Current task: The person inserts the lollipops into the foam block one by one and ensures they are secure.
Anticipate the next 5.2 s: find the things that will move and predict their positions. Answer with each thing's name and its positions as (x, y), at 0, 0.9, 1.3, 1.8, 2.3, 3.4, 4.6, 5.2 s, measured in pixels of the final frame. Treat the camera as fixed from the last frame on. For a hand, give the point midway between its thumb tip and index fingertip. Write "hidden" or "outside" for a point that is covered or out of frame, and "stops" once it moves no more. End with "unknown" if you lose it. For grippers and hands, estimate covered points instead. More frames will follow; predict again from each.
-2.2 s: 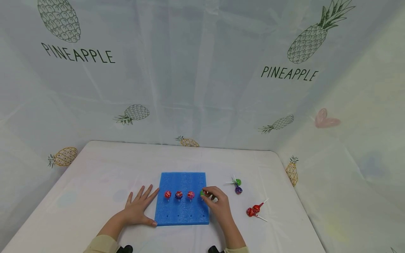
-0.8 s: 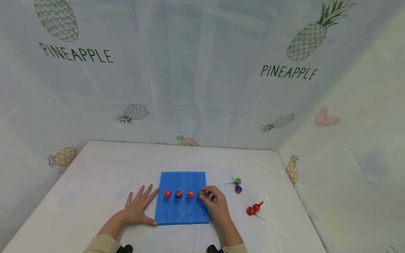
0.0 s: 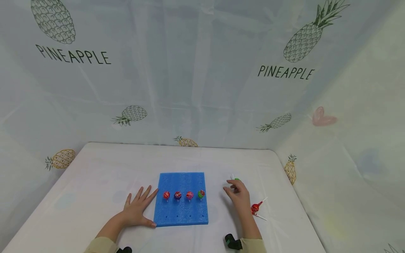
green and red lollipop: (237, 180) (236, 182) (236, 182) (237, 182) (236, 179) (226, 178) (193, 194) (182, 203)
right hand: (227, 187) (233, 185) (232, 186) (232, 185) (235, 181) (226, 180) (192, 197) (179, 206)

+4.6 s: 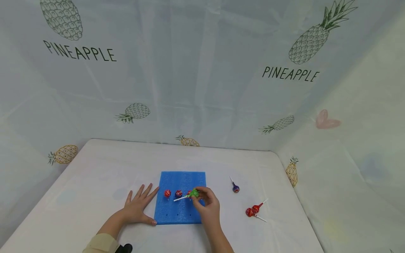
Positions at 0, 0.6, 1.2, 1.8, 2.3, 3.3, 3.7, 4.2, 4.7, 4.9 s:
green and red lollipop: (195, 193) (184, 201) (178, 207) (176, 207) (172, 207) (166, 209) stops
right hand: (193, 196) (180, 205) (174, 211) (172, 210) (167, 210) (160, 212) stops

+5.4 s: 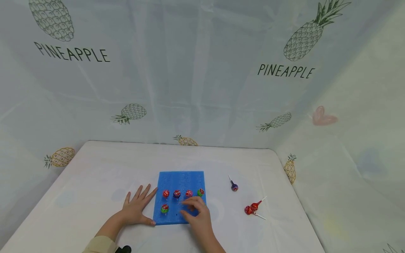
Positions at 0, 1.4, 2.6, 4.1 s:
red and pink lollipop: (248, 209) hidden (248, 211) (222, 207)
right hand: (180, 210) (240, 210) (248, 214) (222, 210)

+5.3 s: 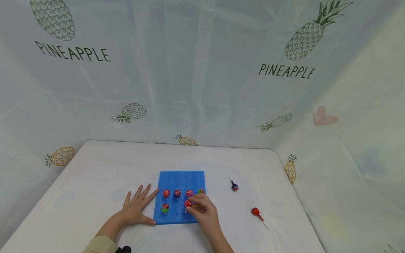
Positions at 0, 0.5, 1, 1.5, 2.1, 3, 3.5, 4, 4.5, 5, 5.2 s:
red and pink lollipop: (188, 204) (182, 205) (180, 205) (179, 205) stops
right hand: (187, 207) (181, 208) (179, 208) (178, 207) (177, 208) (175, 210) (177, 212) (201, 201) (221, 194) (231, 190) (233, 190)

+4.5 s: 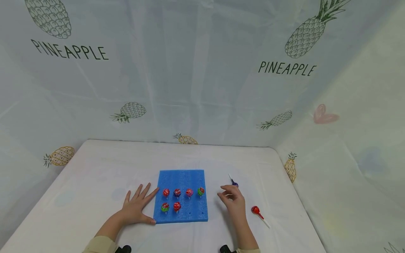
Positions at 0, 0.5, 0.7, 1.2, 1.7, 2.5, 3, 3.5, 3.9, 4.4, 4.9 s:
purple lollipop: (235, 185) (235, 185) (234, 186) (234, 186) (235, 186) (232, 186) (226, 191) (222, 194) (217, 196) (209, 200) (200, 205)
right hand: (221, 193) (231, 189) (233, 189) (233, 189) (234, 190) (231, 189) (225, 193) (222, 196) (216, 197) (207, 202) (197, 209)

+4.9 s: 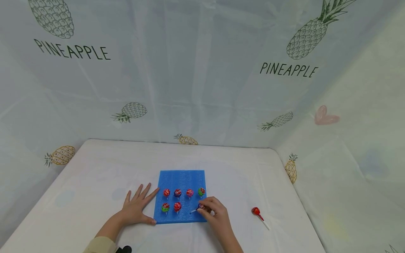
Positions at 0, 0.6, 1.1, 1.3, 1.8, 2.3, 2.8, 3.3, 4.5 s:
purple lollipop: (201, 206) (198, 208) (193, 207) (191, 207) stops
right hand: (198, 209) (194, 212) (190, 211) (189, 211) (188, 211) (187, 210) (187, 210) (188, 211) (233, 215)

